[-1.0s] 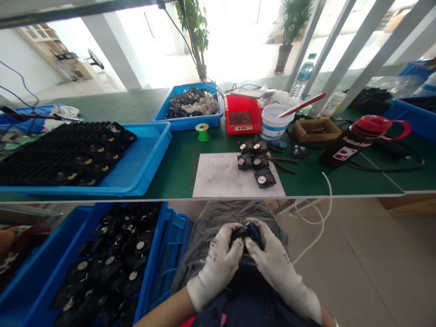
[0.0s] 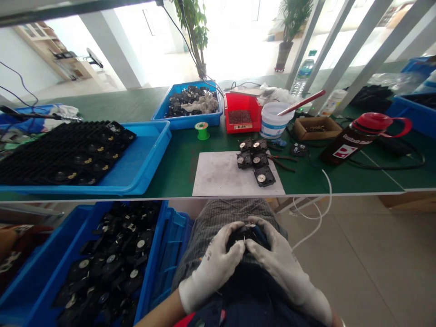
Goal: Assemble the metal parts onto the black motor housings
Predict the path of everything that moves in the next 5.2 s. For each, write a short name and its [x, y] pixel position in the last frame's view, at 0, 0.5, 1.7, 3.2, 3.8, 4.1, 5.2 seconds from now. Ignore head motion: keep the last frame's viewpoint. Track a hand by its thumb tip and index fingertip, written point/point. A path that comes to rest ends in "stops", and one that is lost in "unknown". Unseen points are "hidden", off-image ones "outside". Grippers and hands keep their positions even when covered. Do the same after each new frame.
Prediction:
black motor housing: [240, 238] [240, 245] [240, 247] [239, 236] [241, 236] [230, 229] [210, 198]
blue 9V battery: [260, 235] [263, 243] [263, 247] [256, 231] [257, 231] [294, 178] [272, 220]
dark-handled pliers: [280, 161] [280, 161] [280, 161] [280, 161] [280, 161] [280, 161] [293, 149]
left hand: [239, 243]/[241, 226] [239, 256]/[243, 230] [242, 248]/[245, 238] [237, 230]/[243, 224] [243, 233]/[245, 227] [236, 243]/[230, 212] [215, 198]/[205, 184]
right hand: [249, 240]/[249, 221] [251, 249]/[249, 224] [252, 247]/[249, 230] [241, 230]/[237, 228] [244, 231]/[243, 227] [289, 180]/[284, 171] [294, 147]/[294, 152]

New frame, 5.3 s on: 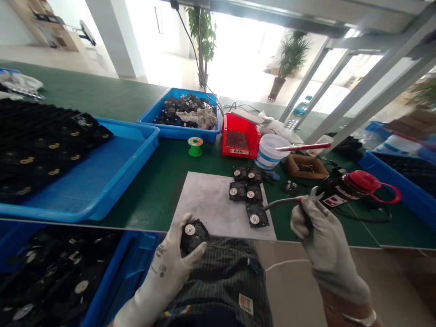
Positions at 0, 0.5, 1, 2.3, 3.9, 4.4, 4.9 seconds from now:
black motor housing: [194, 236] [199, 233] [200, 232] [199, 233] [205, 279] [216, 293] [218, 313]
blue 9V battery: [253, 265] [253, 265] [253, 265] hidden [255, 267] [272, 263] [243, 307]
dark-handled pliers: [293, 203] [241, 222] [224, 215] [216, 219] [272, 193] stops
left hand: [199, 238]/[189, 215] [205, 240]/[194, 217] [209, 238]/[197, 219] [210, 237]/[196, 221] [202, 293]/[204, 262] [214, 294]/[221, 269] [217, 319]/[225, 289]
right hand: [299, 198]/[292, 202] [236, 214]/[229, 220] [205, 208]/[208, 221] [204, 204]/[208, 224] [261, 268]/[257, 260] [273, 265]/[265, 258] [244, 293]/[238, 293]

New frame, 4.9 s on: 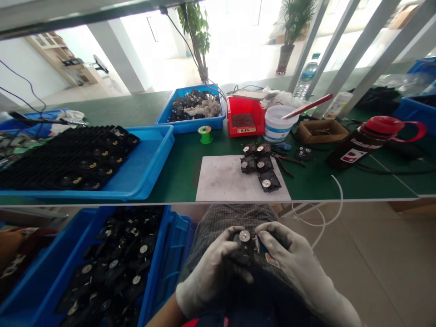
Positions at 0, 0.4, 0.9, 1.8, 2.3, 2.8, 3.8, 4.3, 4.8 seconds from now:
black motor housing: [242, 248] [239, 250] [234, 248] [234, 249] [233, 250] [233, 250] [230, 247] [232, 252] [233, 252]
blue 9V battery: [262, 244] [259, 249] [255, 252] [254, 253] [254, 254] [253, 254] [276, 256] [253, 256] [253, 257]
left hand: [241, 250]/[246, 235] [245, 252]/[242, 227] [242, 253]/[241, 225] [240, 257]/[240, 226] [240, 256]/[239, 226] [239, 256]/[240, 227] [236, 252]/[236, 228] [236, 259]/[241, 233] [234, 259]/[240, 232]
right hand: [260, 231]/[256, 236] [256, 234]/[253, 241] [251, 237]/[249, 245] [249, 238]/[249, 248] [249, 238]/[249, 249] [249, 239]/[249, 249] [264, 227]/[256, 253] [252, 238]/[254, 254] [251, 238]/[256, 258]

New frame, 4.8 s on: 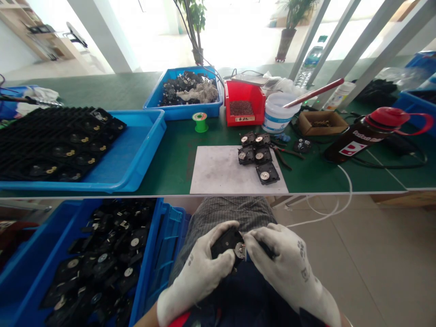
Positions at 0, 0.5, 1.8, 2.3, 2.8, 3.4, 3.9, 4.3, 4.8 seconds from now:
black motor housing: [229, 246] [229, 246] [234, 245] [217, 249] [79, 269] hidden hidden hidden hidden
black motor housing: [246, 156] [246, 156] [246, 156] [246, 156] [246, 156] [246, 155] [251, 208] [240, 239] [235, 231]
blue 9V battery: [249, 250] [249, 251] hidden hidden [264, 236] [290, 232] [281, 232] [270, 232] [262, 225]
left hand: [231, 254]/[237, 226] [232, 254]/[237, 226] [239, 263]/[242, 230] [215, 263]/[223, 229] [83, 262]/[82, 262] [244, 170]/[233, 141] [248, 218]/[256, 176] [246, 254]/[246, 218] [243, 238]/[246, 222]

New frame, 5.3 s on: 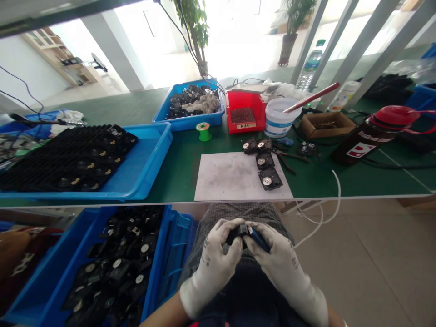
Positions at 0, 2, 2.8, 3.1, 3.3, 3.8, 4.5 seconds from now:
black motor housing: [236, 236] [234, 247] [233, 254] [232, 255] stops
blue 9V battery: [258, 239] [256, 252] [252, 257] stops
left hand: [237, 238]/[245, 224] [238, 255]/[241, 231] [240, 263]/[244, 236] stops
right hand: [246, 235]/[242, 227] [259, 231]/[252, 226] [255, 236]/[247, 238] [254, 238]/[247, 238] stops

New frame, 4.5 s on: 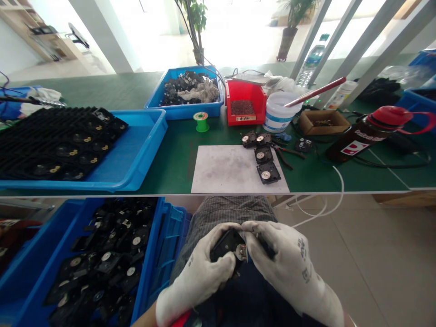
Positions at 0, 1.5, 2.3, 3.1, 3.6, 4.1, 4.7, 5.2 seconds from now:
black motor housing: [229, 248] [225, 241] [226, 242] [225, 243] [226, 243] [224, 242] [225, 232] [233, 212]
blue 9V battery: [250, 251] [248, 245] [247, 245] [247, 246] [247, 246] [246, 246] [246, 235] [254, 217]
left hand: [238, 256]/[241, 229] [231, 247]/[231, 223] [233, 248]/[233, 224] [232, 248]/[234, 225] [232, 249]/[234, 226] [233, 244]/[231, 224] [232, 233]/[230, 218] unknown
right hand: [252, 230]/[245, 233] [251, 234]/[245, 238] [247, 235]/[243, 238] [247, 233]/[243, 239] [247, 234]/[243, 239] [244, 234]/[241, 239] [243, 228]/[240, 232] [253, 210]/[249, 213]

